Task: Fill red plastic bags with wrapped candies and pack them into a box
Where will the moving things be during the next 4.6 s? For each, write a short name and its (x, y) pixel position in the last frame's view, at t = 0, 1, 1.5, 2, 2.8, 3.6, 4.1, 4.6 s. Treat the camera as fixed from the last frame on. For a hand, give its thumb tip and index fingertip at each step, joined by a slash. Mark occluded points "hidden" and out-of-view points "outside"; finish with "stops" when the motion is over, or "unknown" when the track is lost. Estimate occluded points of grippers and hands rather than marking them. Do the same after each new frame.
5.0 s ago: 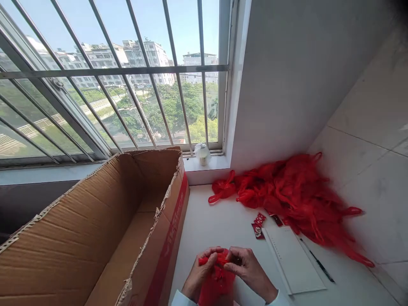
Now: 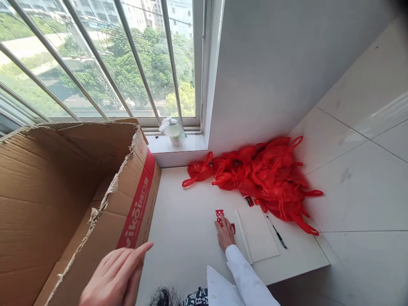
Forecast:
red plastic bag: (200, 171) (186, 166) (190, 222) (183, 259) (172, 278) outside outside outside
left hand: (151, 254)/(160, 241) (184, 245)/(184, 244) (199, 232)/(198, 224) (192, 244)/(189, 238) (194, 252)/(194, 244) (179, 258)/(178, 251) (164, 278)/(163, 284) (167, 301)/(168, 303)
right hand: (221, 233)/(214, 222) (197, 178)/(199, 176) (206, 234)/(208, 233) (208, 240)/(210, 237) (197, 251)/(200, 249) (202, 255)/(201, 255) (217, 249)/(218, 246) (218, 248)/(221, 236)

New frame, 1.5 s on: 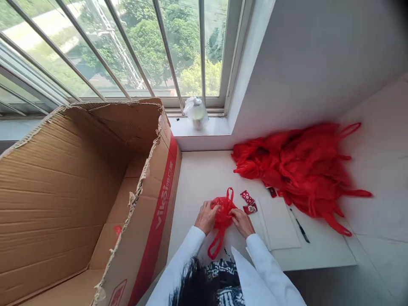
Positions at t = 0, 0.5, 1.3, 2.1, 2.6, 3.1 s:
red plastic bag: (222, 212) (218, 249) (210, 267) outside outside outside
left hand: (221, 216)/(220, 208) (213, 225)/(210, 219) (216, 233)/(215, 225) (205, 238)/(203, 231) (195, 255)/(194, 260) (198, 274)/(199, 275)
right hand: (226, 218)/(228, 216) (229, 223)/(231, 220) (218, 232)/(221, 230) (226, 238)/(224, 237) (242, 235)/(242, 232) (243, 235)/(246, 224)

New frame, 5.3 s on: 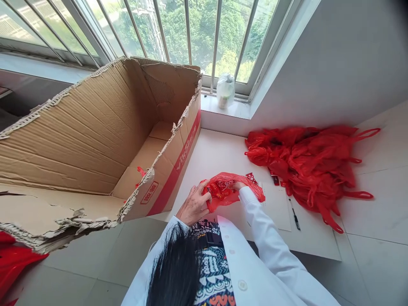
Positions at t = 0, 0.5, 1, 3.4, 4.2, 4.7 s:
red plastic bag: (226, 189) (226, 190) (227, 189) (230, 187) (236, 185) (235, 186)
left hand: (208, 206)/(210, 205) (207, 209)/(210, 207) (211, 203)/(214, 202) (214, 202)/(216, 202) (215, 197)/(219, 198) (216, 196)/(221, 197)

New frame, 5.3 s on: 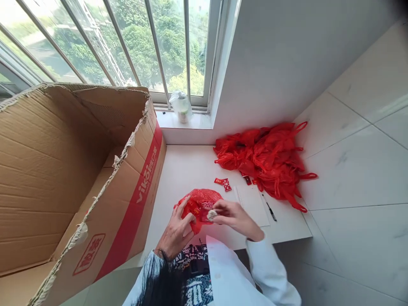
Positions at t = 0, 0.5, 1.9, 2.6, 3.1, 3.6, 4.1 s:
red plastic bag: (200, 207) (202, 207) (205, 198) (203, 209) (192, 217) (190, 217) (187, 218)
left hand: (190, 225)/(194, 226) (184, 227)/(188, 229) (192, 212)/(196, 212) (186, 229)/(189, 227) (169, 241)/(173, 239) (160, 242)/(164, 244) (161, 246)/(161, 245)
right hand: (214, 218)/(216, 214) (210, 216)/(210, 212) (250, 179)/(252, 177) (214, 181)/(214, 180) (222, 217)/(212, 204) (218, 210)/(211, 197) (213, 215)/(208, 204)

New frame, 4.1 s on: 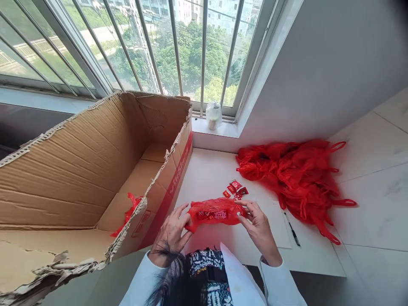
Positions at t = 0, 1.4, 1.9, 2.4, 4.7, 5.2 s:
red plastic bag: (215, 212) (208, 220) (192, 214) (205, 223) (125, 203) (125, 203)
left hand: (189, 232)/(190, 231) (216, 213)/(210, 221) unknown
right hand: (240, 215)/(235, 203) (217, 219)/(217, 223) (206, 213)/(201, 215) (209, 216)/(205, 214) outside (247, 169)/(248, 167)

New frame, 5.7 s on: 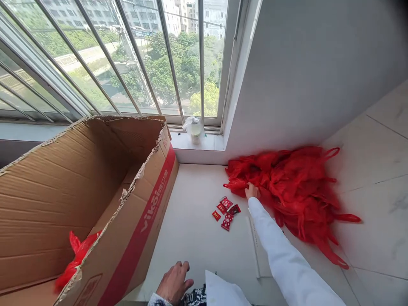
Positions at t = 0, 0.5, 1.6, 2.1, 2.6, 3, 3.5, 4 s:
red plastic bag: (238, 187) (213, 221) (203, 228) (202, 230) (199, 232) (196, 236) (192, 239) (206, 249)
left hand: (185, 281)/(188, 273) (195, 241)/(199, 224) (194, 226)/(191, 220) (195, 221)/(195, 216) (185, 217)/(184, 213) (175, 231)/(175, 226) (177, 234)/(178, 231) (166, 239)/(166, 233)
right hand: (243, 186)/(245, 183) (220, 222)/(220, 222) (214, 228)/(217, 225) (209, 226)/(211, 223) (213, 229)/(217, 229) (225, 229)/(224, 225) (204, 245)/(202, 246) (213, 247)/(215, 236)

